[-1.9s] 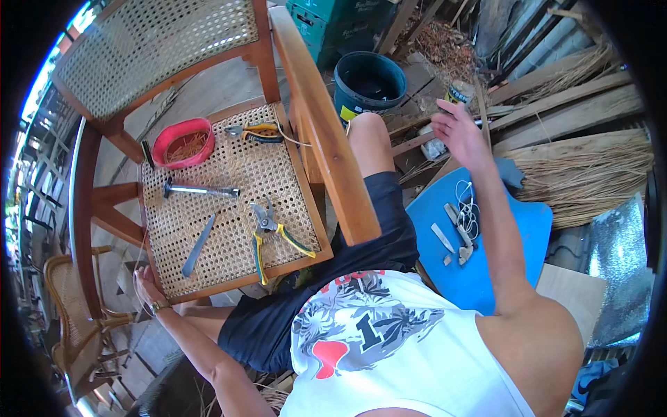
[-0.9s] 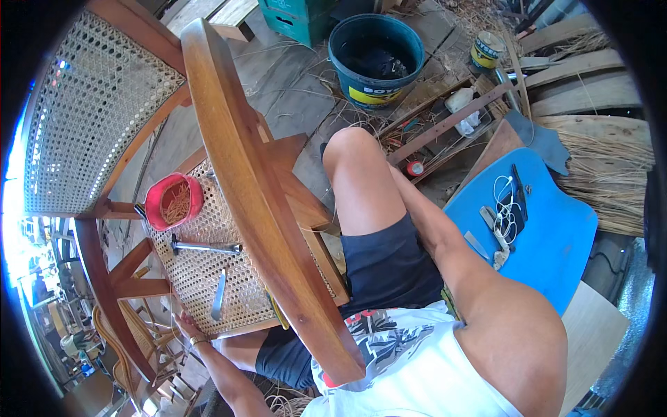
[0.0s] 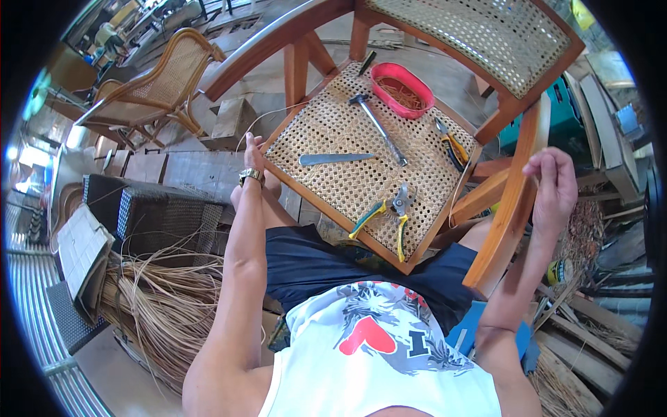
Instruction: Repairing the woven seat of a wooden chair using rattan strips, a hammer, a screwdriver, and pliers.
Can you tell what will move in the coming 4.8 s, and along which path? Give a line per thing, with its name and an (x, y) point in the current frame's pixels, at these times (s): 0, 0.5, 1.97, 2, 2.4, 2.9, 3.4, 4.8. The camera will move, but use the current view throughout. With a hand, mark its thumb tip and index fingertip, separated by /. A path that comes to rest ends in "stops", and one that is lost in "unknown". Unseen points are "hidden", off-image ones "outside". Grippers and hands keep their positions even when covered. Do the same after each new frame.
thin rattan strip: (267, 114) (254, 117) (282, 109) (282, 108) (289, 103) (306, 97) (303, 98) (273, 116)
left hand: (248, 134)/(264, 139) (239, 151)/(259, 148) (209, 159)/(243, 122) (211, 155)/(243, 121) (241, 90)/(253, 94) (300, 83)/(297, 84) (292, 88)/(291, 89) (332, 85)/(330, 83)
right hand: (546, 157)/(543, 160) (503, 146)/(509, 157) (496, 139)/(500, 144) (496, 139)/(500, 144) (480, 145)/(483, 142) (414, 95)/(413, 85) (413, 103)/(406, 98) (413, 88)/(413, 86)

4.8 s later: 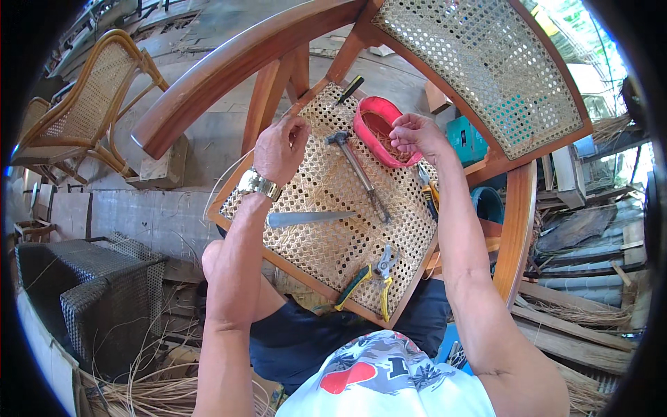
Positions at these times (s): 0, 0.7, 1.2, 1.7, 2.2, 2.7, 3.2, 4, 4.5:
left hand: (308, 129)/(303, 125) (303, 135)/(299, 133) (323, 144)/(311, 125) (314, 152)/(306, 122) (303, 159)/(303, 138) (283, 152)/(278, 134) (292, 144)/(288, 132) (290, 150)/(286, 138) (289, 151)/(285, 141)
right hand: (396, 130)/(395, 127) (396, 131)/(396, 126) (393, 115)/(393, 110) (316, 135)/(313, 119) (315, 128)/(307, 122) (394, 122)/(396, 116) (417, 129)/(414, 121) (392, 132)/(392, 126) (392, 128)/(391, 128)

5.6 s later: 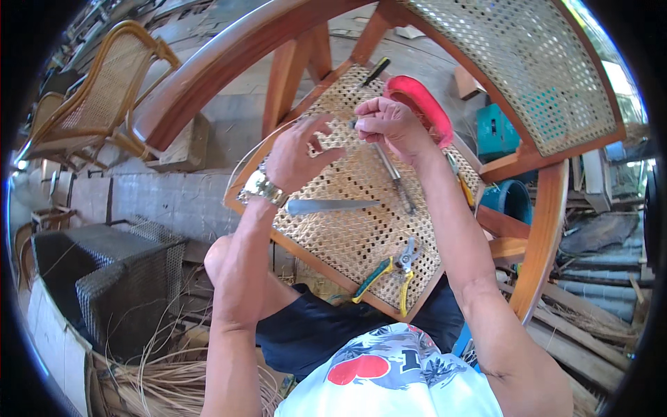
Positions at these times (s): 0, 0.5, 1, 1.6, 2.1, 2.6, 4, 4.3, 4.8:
small metal hammer: (388, 167) (388, 167) (388, 167) (388, 167) (388, 167) (388, 167) (388, 167) (388, 167) (368, 153)
thin rattan strip: (255, 148) (252, 153) (253, 152) (234, 169) (290, 122) (289, 116) (281, 121) (284, 129) (290, 129)
small rattan peg: (356, 121) (326, 131) (328, 150) (309, 129) (317, 121) (300, 113) (291, 117) hidden hidden
left hand: (339, 153)/(332, 121) (330, 158)/(326, 135) (324, 162)/(325, 156) (305, 137)/(305, 130) (293, 133)/(286, 119) (283, 120)/(281, 114) (271, 118)/(271, 113) (271, 135)/(272, 133) (278, 137)/(277, 137)
right hand: (363, 122)/(360, 112) (327, 145)/(319, 126) (332, 156)/(324, 142) (314, 134)/(312, 130) (318, 121)/(320, 122) (309, 110)/(303, 109) (306, 116)/(293, 115) (305, 119)/(301, 117) (332, 127)/(330, 108)

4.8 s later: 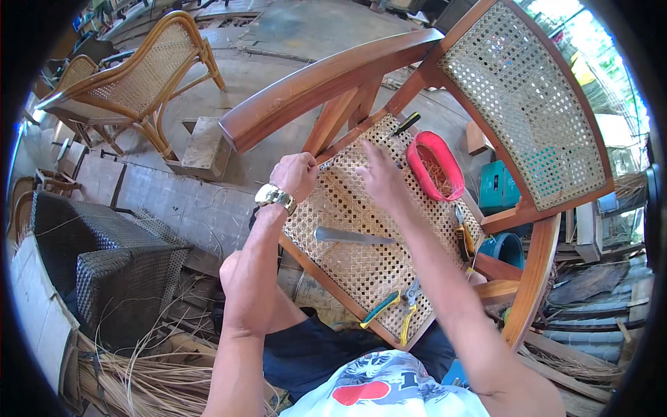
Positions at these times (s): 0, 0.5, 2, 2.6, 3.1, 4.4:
small metal hammer: (398, 196) (386, 181) (354, 165) (352, 166) (356, 162) (412, 206)
left hand: (314, 168)/(312, 167) (318, 167)/(314, 167) (318, 172)/(310, 169) (321, 168)/(312, 166) (322, 168)/(311, 166) (310, 163)/(301, 157)
right hand: (363, 168)/(364, 151) (386, 195)/(390, 200) (359, 175)/(356, 164) (361, 175)/(356, 161) (363, 172)/(360, 158) (346, 172)/(345, 153)

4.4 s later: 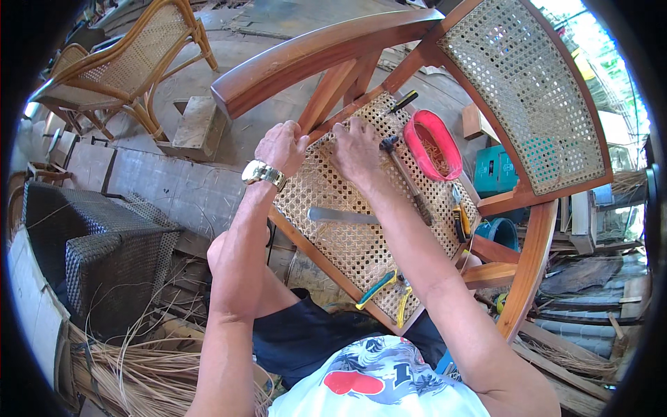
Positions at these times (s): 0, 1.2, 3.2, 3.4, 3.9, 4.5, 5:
left hand: (304, 138)/(295, 133) (295, 142)/(283, 127) (300, 142)/(288, 134) (297, 142)/(285, 133) (309, 138)/(300, 133) (353, 110)/(352, 91) (335, 109)/(340, 96)
right hand: (341, 149)/(340, 130) (365, 142)/(357, 127) (359, 107)/(361, 106) (356, 107)/(358, 106) (438, 130)/(442, 131) (462, 200)/(479, 205) (435, 338)/(443, 323)

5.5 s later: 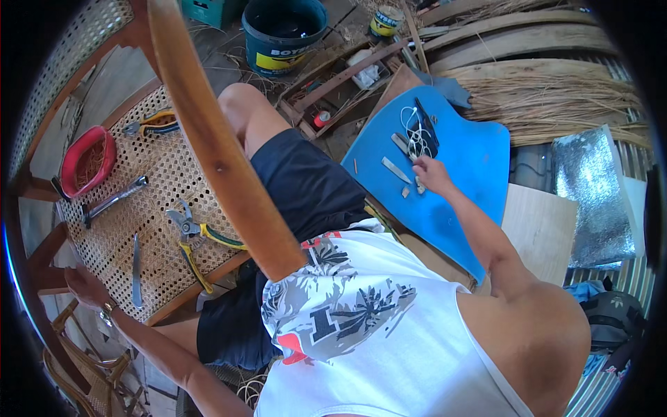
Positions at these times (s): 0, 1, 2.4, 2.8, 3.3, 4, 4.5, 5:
dark-bladed knife: hidden hidden (424, 153) (422, 150) (384, 194) (142, 249) (91, 246) (85, 250)
left hand: (76, 262)/(67, 266) (72, 266)/(70, 263) (82, 277)/(78, 278) (80, 276)/(77, 274) (81, 278)/(77, 278) (72, 250)/(61, 247) (73, 241)/(60, 231) (75, 239)/(61, 234)
right hand: (415, 168)/(418, 160) (401, 167)/(404, 165) (421, 166)/(426, 159) (430, 163)/(436, 158) (409, 204)/(408, 202) (165, 262)/(166, 260) (101, 255)/(101, 242) (96, 257)/(94, 247)

